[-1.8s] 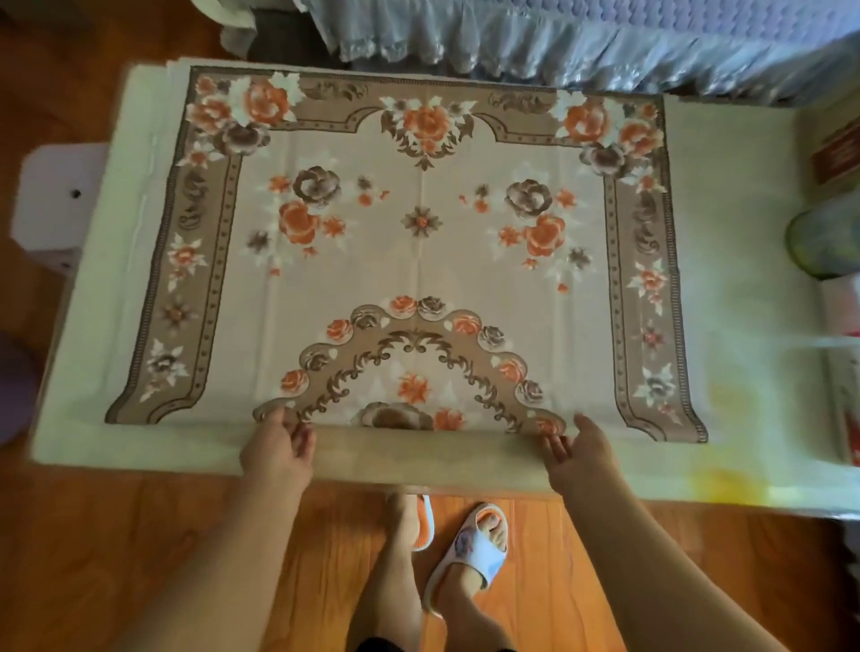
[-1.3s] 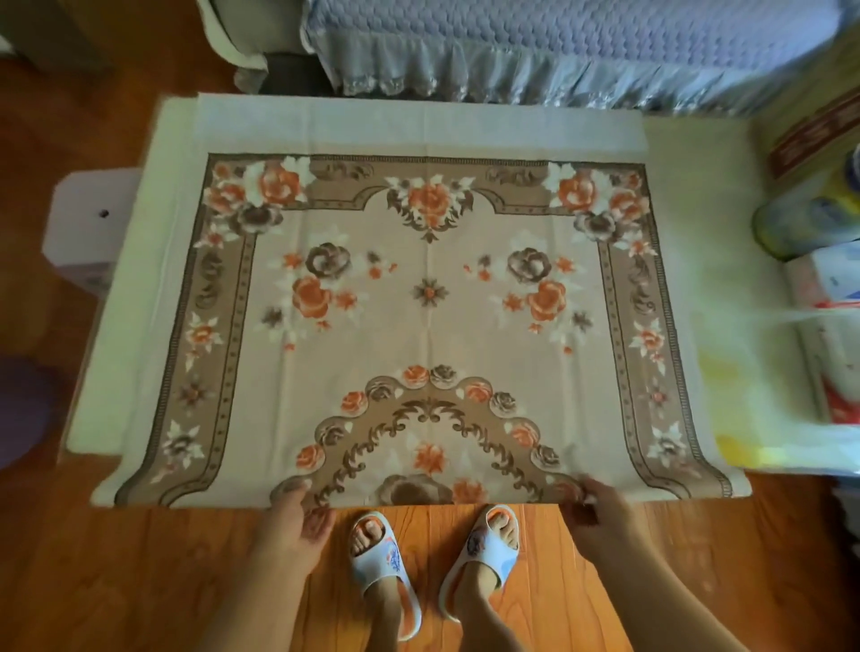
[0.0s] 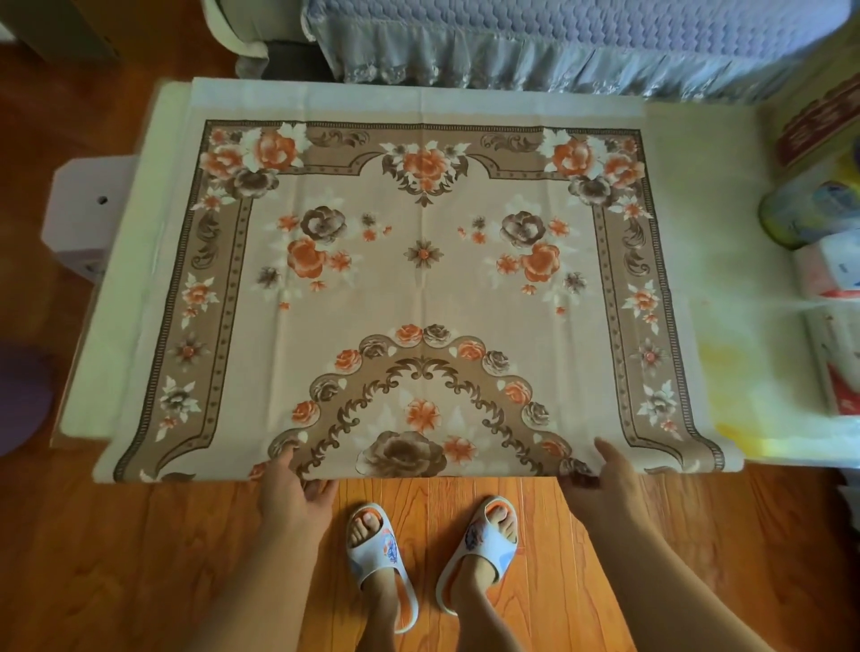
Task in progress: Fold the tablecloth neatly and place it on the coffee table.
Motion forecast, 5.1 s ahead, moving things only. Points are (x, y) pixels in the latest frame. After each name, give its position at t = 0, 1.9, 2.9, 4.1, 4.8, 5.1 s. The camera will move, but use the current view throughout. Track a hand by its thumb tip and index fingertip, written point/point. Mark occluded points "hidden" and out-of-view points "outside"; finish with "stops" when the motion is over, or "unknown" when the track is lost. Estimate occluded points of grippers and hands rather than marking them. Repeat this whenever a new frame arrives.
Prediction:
beige floral tablecloth: (419, 285) (410, 295) (418, 279) (418, 279) (385, 293) (363, 301)
left hand: (302, 441)/(307, 443) (320, 488)/(322, 487) (351, 318)/(324, 289) (221, 466)/(205, 472) (132, 495)/(145, 497) (111, 503)/(126, 499)
right hand: (606, 427)/(577, 447) (575, 401)/(574, 415) (505, 322)/(529, 287) (441, 468)/(435, 489) (442, 478)/(433, 483) (324, 480)/(316, 479)

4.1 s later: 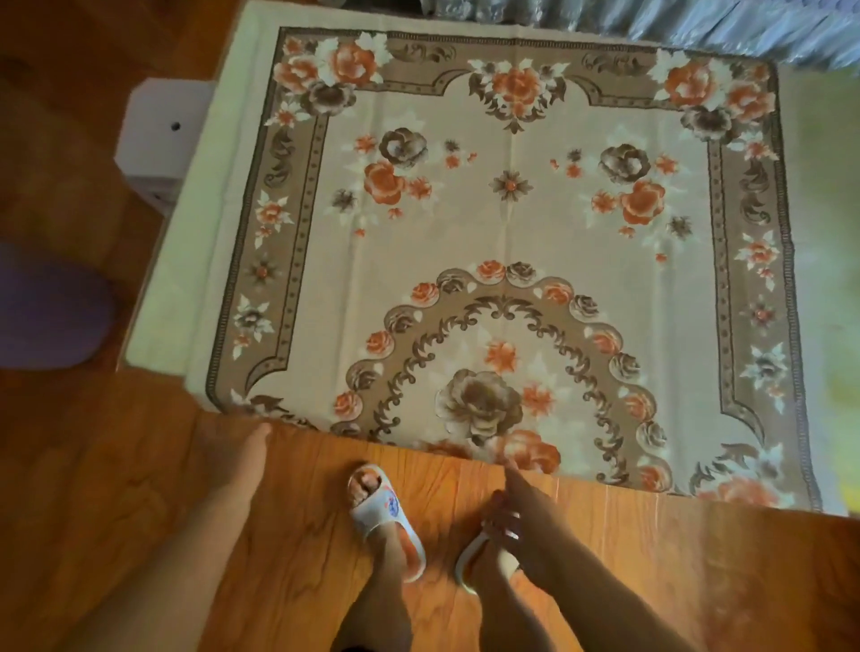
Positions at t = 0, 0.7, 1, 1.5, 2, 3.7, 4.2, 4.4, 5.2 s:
beige floral tablecloth: (511, 255) (472, 266) (451, 272) (451, 276) (455, 281) (394, 277) (345, 262) (282, 281) (274, 284)
left hand: (274, 421)/(258, 423) (190, 436)/(201, 438) (171, 443)/(184, 440) (144, 440)/(165, 435) (383, 451)/(401, 450) (161, 449)/(173, 435) (143, 460)/(170, 425) (134, 449)/(153, 427) (130, 420)/(147, 415)
right hand: (502, 463)/(490, 482) (503, 474)/(493, 479) (383, 458)/(373, 454) (376, 455)/(365, 449) (475, 467)/(461, 458) (516, 363)/(501, 377) (270, 350)/(264, 370) (162, 408)/(160, 429) (440, 530)/(478, 502)

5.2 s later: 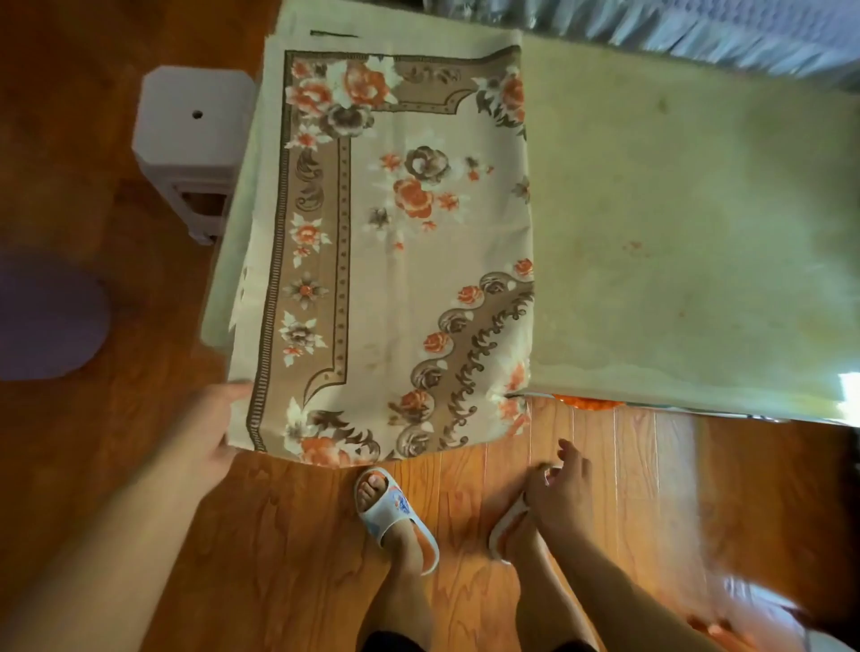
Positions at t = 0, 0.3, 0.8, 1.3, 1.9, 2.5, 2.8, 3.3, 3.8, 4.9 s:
beige floral tablecloth: (390, 249) (400, 235) hidden hidden hidden hidden outside (556, 263) (561, 262) (555, 273)
left hand: (257, 384)/(275, 378) (239, 357)/(249, 351) unknown
right hand: (533, 467)/(559, 441) (533, 425)/(522, 408) unknown

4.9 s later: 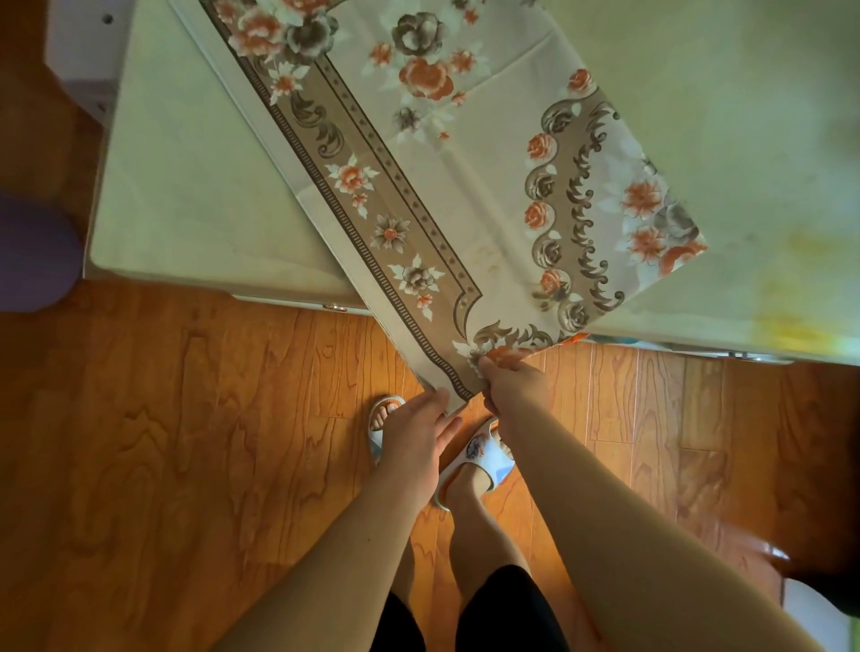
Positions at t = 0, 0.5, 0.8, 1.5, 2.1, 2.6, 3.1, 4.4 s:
beige floral tablecloth: (450, 175) (454, 177) (452, 163) (452, 156) (415, 157) (399, 125) (413, 97) (441, 56)
left hand: (445, 401)/(454, 392) (450, 407)/(435, 390) (441, 396)/(448, 384) (445, 395)/(446, 388) (309, 379)/(321, 363) (279, 278)/(287, 269) (171, 70)/(186, 76) (425, 75)/(399, 34)
right hand: (480, 361)/(481, 367) (534, 337)/(525, 349) (530, 324)/(524, 331) (523, 326)/(520, 336) (621, 261)/(621, 268) (543, 204)/(549, 203) (463, 274)/(454, 277) (598, 44)/(623, 1)

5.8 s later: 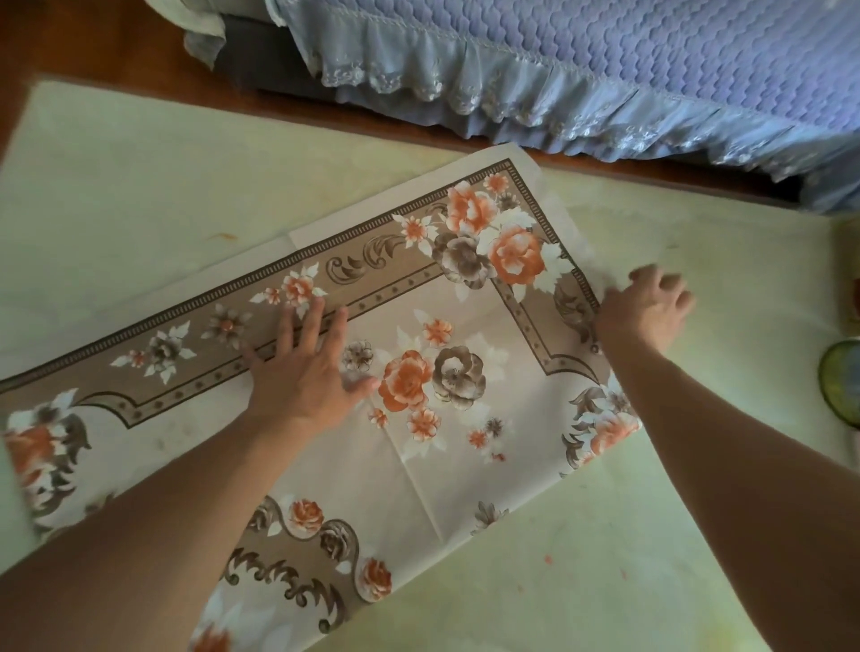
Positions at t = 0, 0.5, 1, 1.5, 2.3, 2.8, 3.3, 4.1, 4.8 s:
beige floral tablecloth: (336, 403) (336, 403) (266, 456) (207, 462) (292, 395) (292, 395) (292, 395) (292, 395) (307, 394)
left hand: (382, 370)/(340, 301) (301, 504)/(287, 452) outside outside (195, 567)/(194, 511) (328, 506)/(306, 466) (331, 499)/(305, 460) outside outside
right hand: (616, 292)/(629, 283) (360, 464)/(371, 412) (314, 503)/(328, 454) (190, 576)/(205, 519) (317, 517)/(344, 459) (484, 477)/(496, 424) (467, 464)/(463, 418) (302, 478)/(311, 435) (293, 479)/(308, 427)

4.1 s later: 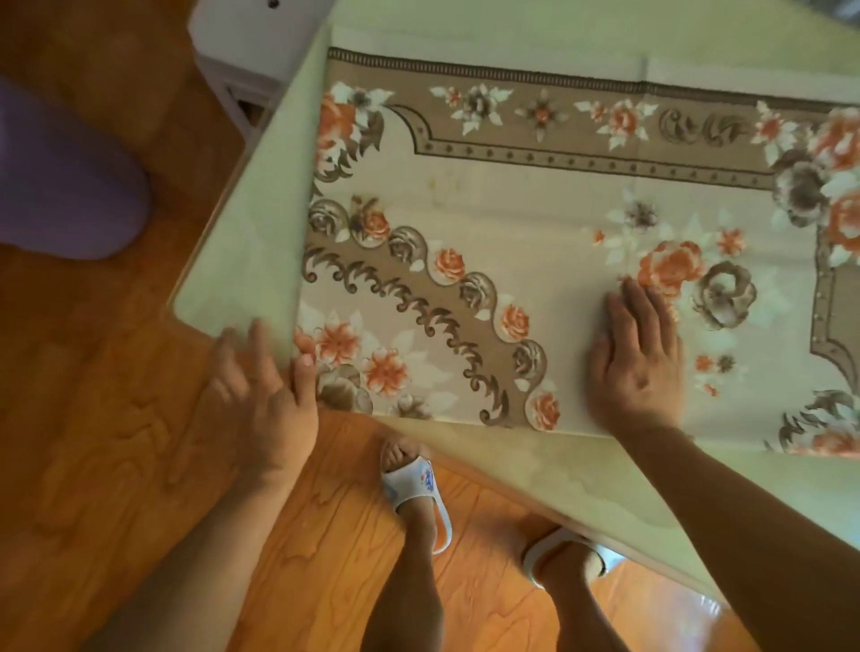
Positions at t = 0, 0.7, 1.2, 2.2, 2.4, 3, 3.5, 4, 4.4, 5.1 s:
beige floral tablecloth: (605, 249) (609, 258) (680, 236) (645, 292) (647, 290) (697, 292) (670, 306) (674, 306) (673, 306) (679, 301)
left hand: (305, 357)/(261, 326) (306, 361)/(306, 371) (727, 331)/(721, 306) (695, 358)/(655, 305) (687, 360)/(651, 307) outside/(830, 210) outside outside/(854, 258) outside outside
right hand: (609, 331)/(622, 294) (604, 329)/(626, 285) (844, 156)/(712, 220) outside outside outside outside outside outside outside

